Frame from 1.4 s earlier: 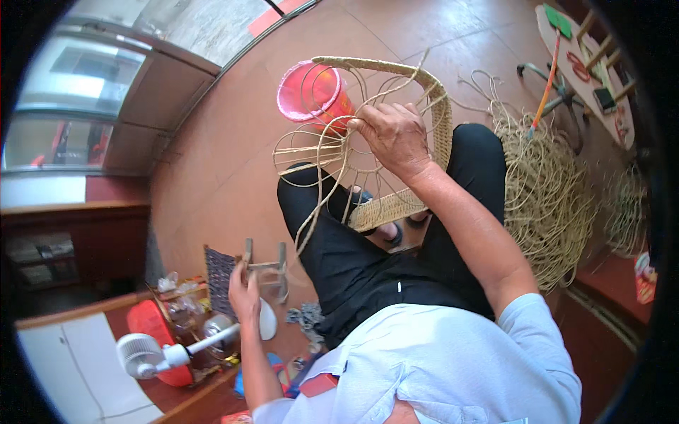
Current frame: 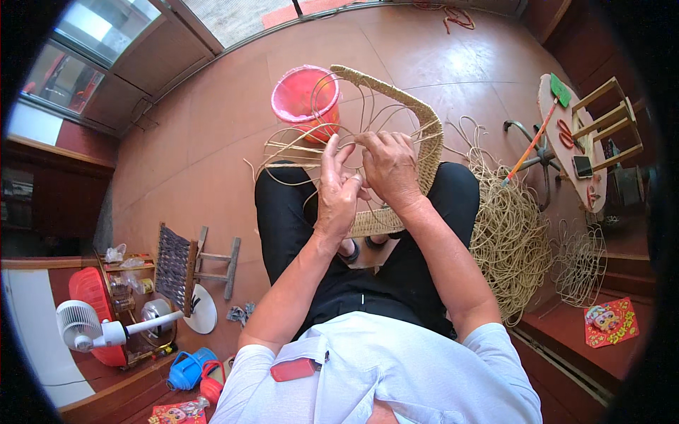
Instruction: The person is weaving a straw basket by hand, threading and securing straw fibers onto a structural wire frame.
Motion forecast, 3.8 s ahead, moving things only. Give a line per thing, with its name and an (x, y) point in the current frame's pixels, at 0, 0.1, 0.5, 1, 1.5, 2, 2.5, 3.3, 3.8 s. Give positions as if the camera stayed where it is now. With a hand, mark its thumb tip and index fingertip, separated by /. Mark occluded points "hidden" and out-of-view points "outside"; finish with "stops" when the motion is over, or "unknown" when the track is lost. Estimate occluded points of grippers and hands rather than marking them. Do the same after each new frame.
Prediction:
long straw weaving strand: (286, 178) (287, 179) (282, 179) (286, 179) (283, 207) (242, 220) (322, 184) (322, 148) (257, 245)
left hand: (358, 177)/(334, 135) (360, 176)/(336, 137) (356, 159)/(347, 122) (357, 164)/(352, 136) (238, 257)/(222, 222) (146, 320)/(138, 319) (313, 215)/(309, 198) (303, 155)/(312, 130) (344, 113)/(337, 114)
right hand: (368, 150)/(359, 138) (369, 150)/(360, 138) (365, 153)/(358, 140) (364, 149)/(360, 137) (353, 149)/(362, 145) (346, 145)/(359, 144) (349, 142)/(360, 141) (348, 143)/(359, 146) (350, 148)/(360, 144)

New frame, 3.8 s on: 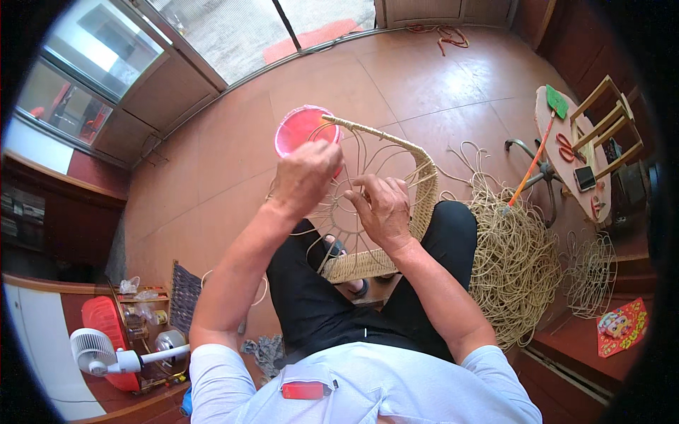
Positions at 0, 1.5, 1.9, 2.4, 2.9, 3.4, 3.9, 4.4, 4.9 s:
long straw weaving strand: (263, 288) (293, 227) (350, 153) (353, 158) (353, 152) (244, 284) (246, 284) (341, 171) (358, 229)
left hand: (339, 160)/(332, 161) (329, 118)/(321, 117) (331, 110)/(323, 104) (332, 113)/(323, 116) (340, 125)/(349, 131) (347, 133)/(348, 142) (346, 197)/(341, 207) (347, 208)/(340, 215) (348, 204)/(336, 215)
right hand: (347, 193)/(356, 189) (338, 126)/(348, 117) (334, 114)/(345, 110) (342, 113)/(354, 106) (346, 121)/(359, 119) (343, 119)/(354, 111) (350, 237)/(357, 209) (353, 203)/(345, 202) (365, 244)/(363, 252)

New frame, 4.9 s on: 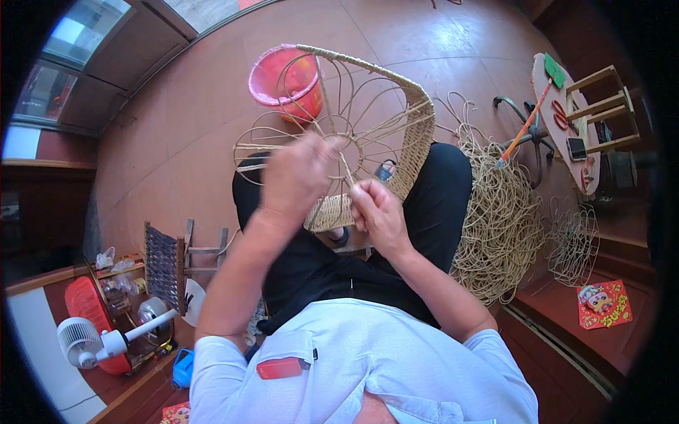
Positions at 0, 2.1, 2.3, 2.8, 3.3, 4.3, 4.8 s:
long straw weaving strand: (346, 172) (222, 170) (259, 237) (197, 234) (224, 230) (225, 233) (344, 181)
left hand: (336, 143)/(321, 155) (277, 192)/(274, 184) (321, 216)/(319, 209) (148, 220)/(141, 210) (338, 168)/(337, 146) (335, 150)/(332, 142) (349, 216)/(339, 217)
right hand: (353, 188)/(350, 197) (342, 126)/(343, 122) (347, 126)/(347, 119) (354, 130)/(342, 119) (342, 133)/(345, 128) (346, 139)/(336, 123) (345, 131)/(343, 120)

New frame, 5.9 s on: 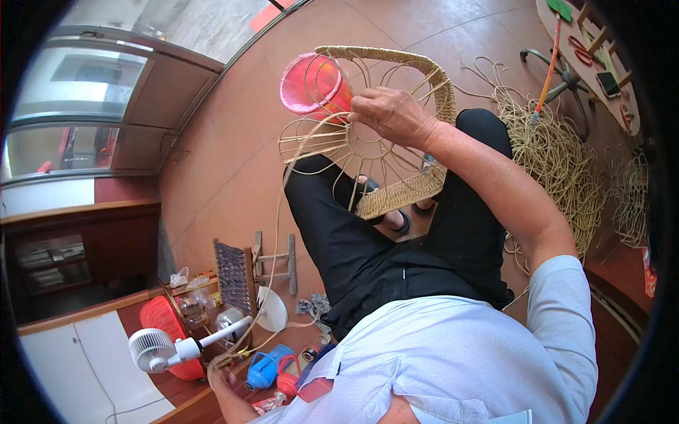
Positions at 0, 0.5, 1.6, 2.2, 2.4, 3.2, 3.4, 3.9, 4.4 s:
long straw weaving strand: (278, 228) (220, 157) (327, 136) (342, 129) (370, 143) (279, 224) (264, 232) (292, 184) (310, 136)
left hand: (230, 358)/(229, 357) (151, 215)/(148, 201) (386, 157)/(373, 136) (379, 144)/(374, 140) (373, 174)/(369, 165) (202, 334)/(194, 331) (176, 361)/(177, 361) (183, 218)/(178, 209) (271, 179)/(262, 149)
right hand: (356, 120)/(364, 110) (363, 112)/(367, 108) (377, 115)/(366, 106) (380, 114)/(365, 105) (374, 121)/(366, 108) (359, 125)/(365, 116) (357, 124)/(364, 114) (356, 117)/(361, 109) (371, 119)/(368, 111)

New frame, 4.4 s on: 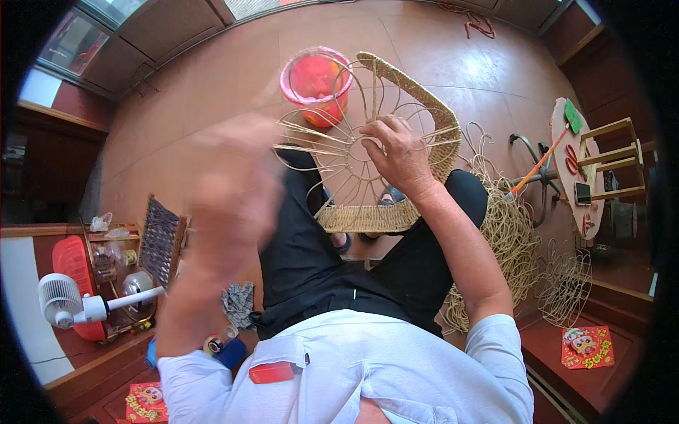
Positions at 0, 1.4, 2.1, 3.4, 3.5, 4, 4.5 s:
long straw weaving strand: (313, 132) (340, 138) (358, 154) (352, 166) (353, 172) (358, 192) (355, 192)
left hand: (264, 162)/(274, 126) (355, 155)/(356, 170) (357, 172)/(348, 186) (352, 192)/(350, 207) (357, 207)/(350, 216) (364, 263)/(351, 261) (357, 262)/(349, 267)

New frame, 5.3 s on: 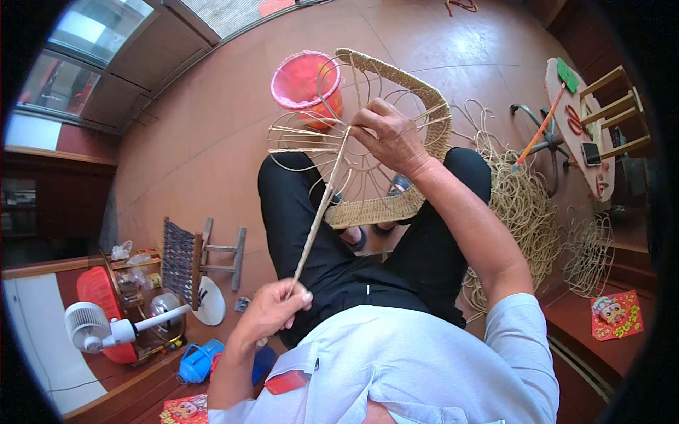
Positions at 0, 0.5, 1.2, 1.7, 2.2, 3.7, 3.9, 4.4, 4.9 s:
long straw weaving strand: (321, 210) (266, 241) (328, 127) (333, 114) (340, 87) (342, 91) (341, 91) (345, 92) (294, 26)
left hand: (304, 295)/(301, 305) (205, 363)/(204, 367) (314, 149)/(308, 120) (335, 89)/(327, 84) (332, 56)/(328, 54) (328, 66)/(334, 68) (319, 71)/(328, 74) (326, 68)/(313, 71) (252, 6)/(261, 25)
right hand: (352, 130)/(358, 124) (352, 130)/(359, 124) (350, 126)/(358, 124) (349, 128)/(360, 123) (349, 128)/(362, 121) (341, 54)/(334, 54) (343, 54)/(334, 54) (341, 58)/(334, 55) (335, 59)/(336, 57)

